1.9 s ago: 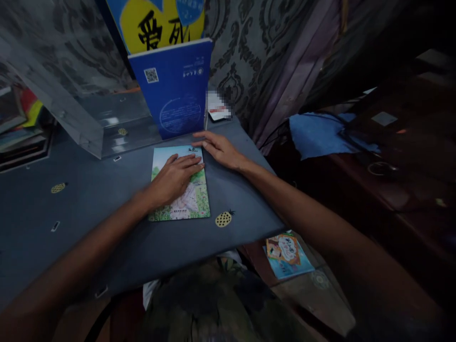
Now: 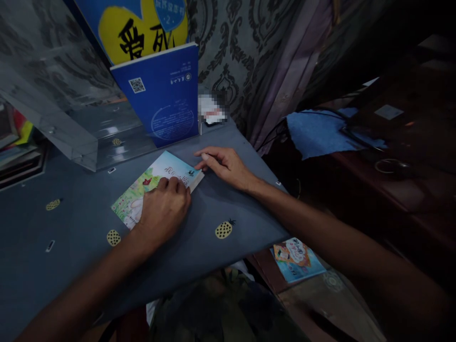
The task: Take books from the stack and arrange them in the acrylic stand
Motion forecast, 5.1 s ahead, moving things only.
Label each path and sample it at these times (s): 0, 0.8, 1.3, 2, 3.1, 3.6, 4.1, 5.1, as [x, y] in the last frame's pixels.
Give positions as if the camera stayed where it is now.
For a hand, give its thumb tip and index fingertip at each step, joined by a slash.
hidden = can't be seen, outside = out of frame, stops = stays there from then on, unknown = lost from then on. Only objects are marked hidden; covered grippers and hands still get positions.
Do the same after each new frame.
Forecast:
light blue-green book with girl illustration: [157, 192] [165, 195] [166, 188] [164, 191] [161, 193] [170, 192] [169, 194] [164, 156]
left hand: [185, 187]/[180, 192] [158, 189]/[156, 178] [188, 223]/[190, 207] [186, 217]/[186, 212] [145, 225]/[154, 215] [147, 178]/[145, 166] unknown
right hand: [198, 156]/[191, 158] [191, 162]/[185, 163] [183, 166]/[173, 159] [192, 194]/[183, 193] [179, 217]/[168, 205] [171, 173]/[177, 155] [175, 181]/[178, 154] [192, 152]/[192, 155]

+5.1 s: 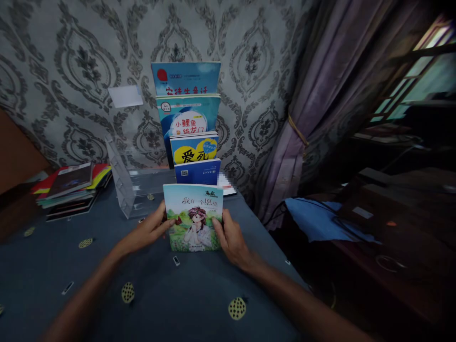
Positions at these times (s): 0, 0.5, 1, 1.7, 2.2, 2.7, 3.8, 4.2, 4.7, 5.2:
light blue-green book with girl illustration: [194, 219] [201, 184] [201, 203] [196, 204] [198, 174] [194, 168] [198, 183] stops
left hand: [176, 217]/[182, 199] [178, 191]/[178, 183] [180, 207]/[183, 206] [176, 205]/[170, 214] [175, 183]/[173, 187] [171, 179]/[172, 177] [178, 187]/[179, 183] [178, 190]/[175, 186] stops
right hand: [214, 219]/[213, 221] [220, 192]/[220, 194] [219, 205]/[218, 205] [217, 206]/[213, 202] [217, 175]/[219, 177] [212, 168]/[211, 167] [216, 181]/[214, 181] [215, 185]/[216, 187] [216, 182]/[215, 182] [217, 181]/[215, 182]

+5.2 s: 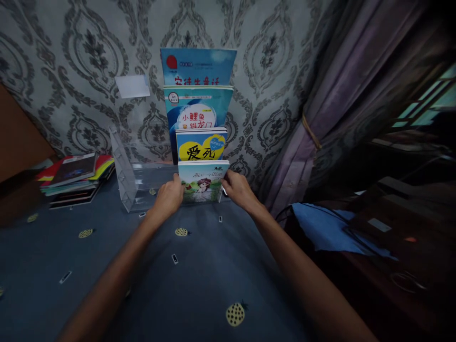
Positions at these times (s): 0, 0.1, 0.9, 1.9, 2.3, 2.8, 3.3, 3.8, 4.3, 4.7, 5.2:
left hand: [182, 185]/[178, 182] [182, 185]/[179, 182] [180, 187]/[180, 182] [179, 188]/[180, 180] [178, 189]/[180, 182] [178, 190]/[180, 183] [181, 187]/[180, 184] [178, 195]/[179, 183] [85, 178]/[80, 171] [75, 180]/[77, 172] [74, 180]/[78, 175]
right hand: [222, 180]/[219, 181] [222, 180]/[219, 180] [222, 182]/[220, 183] [222, 183]/[219, 182] [221, 183]/[218, 183] [220, 183]/[217, 182] [221, 185]/[217, 182] [221, 193]/[218, 181] [208, 225]/[200, 219] [206, 228]/[194, 227] [205, 229]/[194, 229]

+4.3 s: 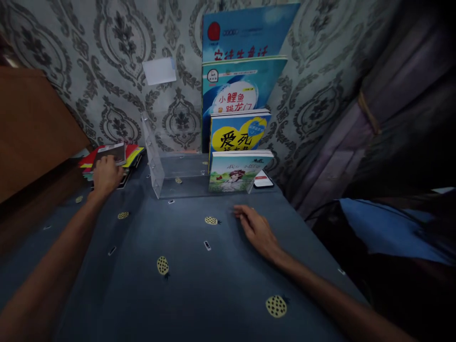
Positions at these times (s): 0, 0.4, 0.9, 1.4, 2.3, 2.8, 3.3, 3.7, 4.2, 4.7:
book with dark blue front and brown back: [110, 155] [110, 154] [110, 154] [110, 155] [108, 173] [110, 193] [120, 218] [125, 216] [128, 231] [146, 248]
left hand: [120, 166]/[115, 159] [111, 168]/[111, 161] [110, 168]/[112, 163] [106, 168]/[109, 165] [108, 188]/[113, 173] [106, 212]/[115, 195] [123, 219]/[126, 210] [125, 198]/[126, 193] [131, 209]/[133, 201] [150, 223]/[150, 212]
right hand: [240, 216]/[230, 210] [238, 220]/[225, 218] [238, 221]/[225, 220] [237, 221]/[223, 219] [235, 221]/[223, 221] [234, 222]/[224, 222] [233, 223]/[224, 223] [233, 223]/[224, 222] [232, 223]/[224, 222] [223, 233]/[215, 231]

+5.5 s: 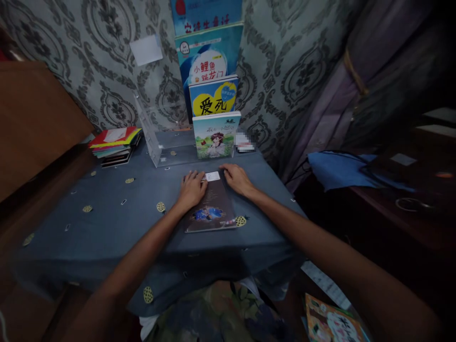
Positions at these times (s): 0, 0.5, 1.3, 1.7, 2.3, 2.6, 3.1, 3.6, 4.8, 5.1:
book with dark blue front and brown back: [209, 201] [219, 201] [218, 200] [216, 201] [218, 205] [216, 206] [212, 201] [211, 195] [214, 193] [215, 195]
left hand: [206, 180]/[205, 173] [185, 175]/[185, 170] [197, 185]/[202, 181] [197, 176]/[200, 174] [199, 177]/[203, 173] [200, 176]/[202, 173] [212, 180]/[219, 173] [228, 203]/[242, 201] [192, 216]/[209, 208] [193, 220]/[205, 203]
right hand: [225, 171]/[217, 169] [244, 165]/[239, 161] [230, 171]/[226, 170] [219, 171]/[215, 170] [221, 173]/[212, 167] [227, 172]/[219, 165] [230, 168]/[221, 165] [229, 171]/[222, 167] [235, 212]/[225, 194] [235, 212]/[225, 195]

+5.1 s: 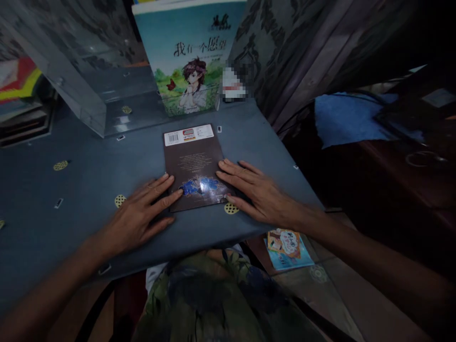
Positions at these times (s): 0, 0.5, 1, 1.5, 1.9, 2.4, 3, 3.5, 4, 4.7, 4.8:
book with dark blue front and brown back: [196, 168] [208, 222] [212, 182] [188, 153] [194, 166] [195, 169] [196, 167] [194, 161] [194, 160] [175, 158] [175, 157]
left hand: [171, 216]/[185, 191] [164, 266]/[189, 254] [126, 190]/[162, 184] [160, 140]/[167, 146] [159, 146]/[159, 146] [169, 148]/[172, 139] [193, 146]/[202, 137] [208, 194]/[233, 192] [219, 202]/[234, 195] [204, 170]/[198, 164] [208, 164]/[204, 158]
right hand: [227, 197]/[211, 174] [248, 245]/[231, 231] [235, 186]/[220, 174] [203, 152]/[219, 159] [211, 152]/[230, 159] [184, 157]/[178, 136] [214, 127]/[199, 122] [210, 133]/[196, 126] [210, 135]/[198, 126] [223, 129]/[212, 129] [223, 128]/[213, 129]

